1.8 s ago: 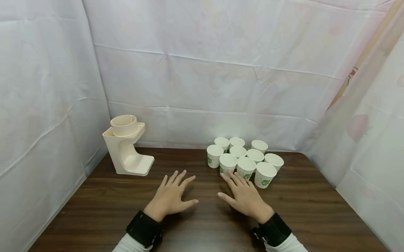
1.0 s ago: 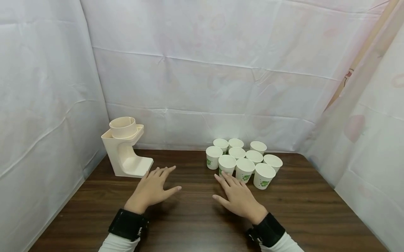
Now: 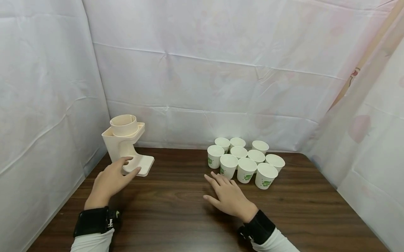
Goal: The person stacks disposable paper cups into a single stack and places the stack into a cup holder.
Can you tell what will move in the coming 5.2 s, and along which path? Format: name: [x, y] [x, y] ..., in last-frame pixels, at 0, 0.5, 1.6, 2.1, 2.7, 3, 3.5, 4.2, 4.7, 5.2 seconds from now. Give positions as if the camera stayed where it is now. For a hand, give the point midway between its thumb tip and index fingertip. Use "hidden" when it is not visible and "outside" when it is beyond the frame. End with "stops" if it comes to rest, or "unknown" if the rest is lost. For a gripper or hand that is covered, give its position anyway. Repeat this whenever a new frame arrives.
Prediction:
cream plastic cup holder: [126, 146] [126, 146] [126, 145] [126, 145] [126, 146] [127, 147] [130, 148] [136, 151] [140, 153] [145, 155]
left hand: [134, 163] [118, 161] [109, 151] [110, 150] [110, 150] [111, 152] [113, 154] [119, 158] [124, 161] [130, 163]
right hand: [204, 187] [201, 188] [187, 194] unknown

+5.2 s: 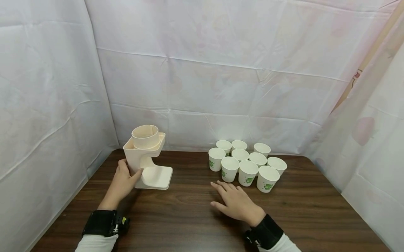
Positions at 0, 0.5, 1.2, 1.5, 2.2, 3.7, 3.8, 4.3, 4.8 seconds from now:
cream plastic cup holder: [146, 157] [150, 159] [156, 162] stops
left hand: [131, 165] [135, 167] [142, 171] [141, 170] [142, 187] [182, 193] [183, 194] [190, 195] [195, 196]
right hand: [210, 195] [215, 195] [218, 194] [218, 193] [221, 191] [255, 170] [257, 170] stops

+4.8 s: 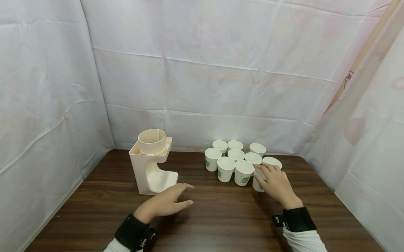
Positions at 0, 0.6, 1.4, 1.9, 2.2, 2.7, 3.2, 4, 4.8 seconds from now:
white paper cup with green print: [262, 179] [262, 180] [260, 188] [253, 189] [248, 190] [241, 193] [226, 195] [214, 200] [211, 200]
left hand: [192, 196] [199, 197] [203, 195] [204, 193] [205, 193] [209, 194] [214, 195] [217, 200] [216, 201]
right hand: [255, 170] [255, 171] [253, 182] [245, 183] [240, 184] [233, 188] [220, 192] [207, 198] [205, 194]

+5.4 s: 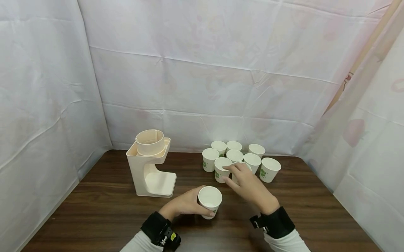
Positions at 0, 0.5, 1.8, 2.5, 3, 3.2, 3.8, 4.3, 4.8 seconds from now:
white paper cup with green print: [241, 174] [241, 174] [240, 177] [242, 182] [241, 184] [240, 182] [235, 174] [225, 176] [214, 185]
right hand: [223, 175] [231, 169] [233, 170] [235, 176] [234, 177] [233, 175] [231, 167] [223, 170] [210, 182]

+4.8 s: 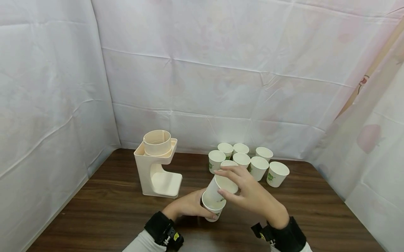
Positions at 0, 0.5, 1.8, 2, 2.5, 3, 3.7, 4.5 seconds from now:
white paper cup with green print: [220, 188] [217, 196] [213, 203] stops
right hand: [216, 184] [209, 196] [204, 204] [205, 197] [215, 184] [222, 177] [223, 167] [221, 168]

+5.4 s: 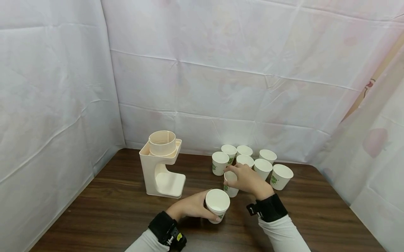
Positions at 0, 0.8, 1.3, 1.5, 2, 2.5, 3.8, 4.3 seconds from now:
white paper cup with green print: [232, 183] [231, 181] [230, 176] [229, 178] [224, 186] [221, 193] [216, 202] [216, 202]
right hand: [224, 179] [224, 174] [223, 170] [221, 172] [217, 181] [213, 190] [208, 203] [208, 202]

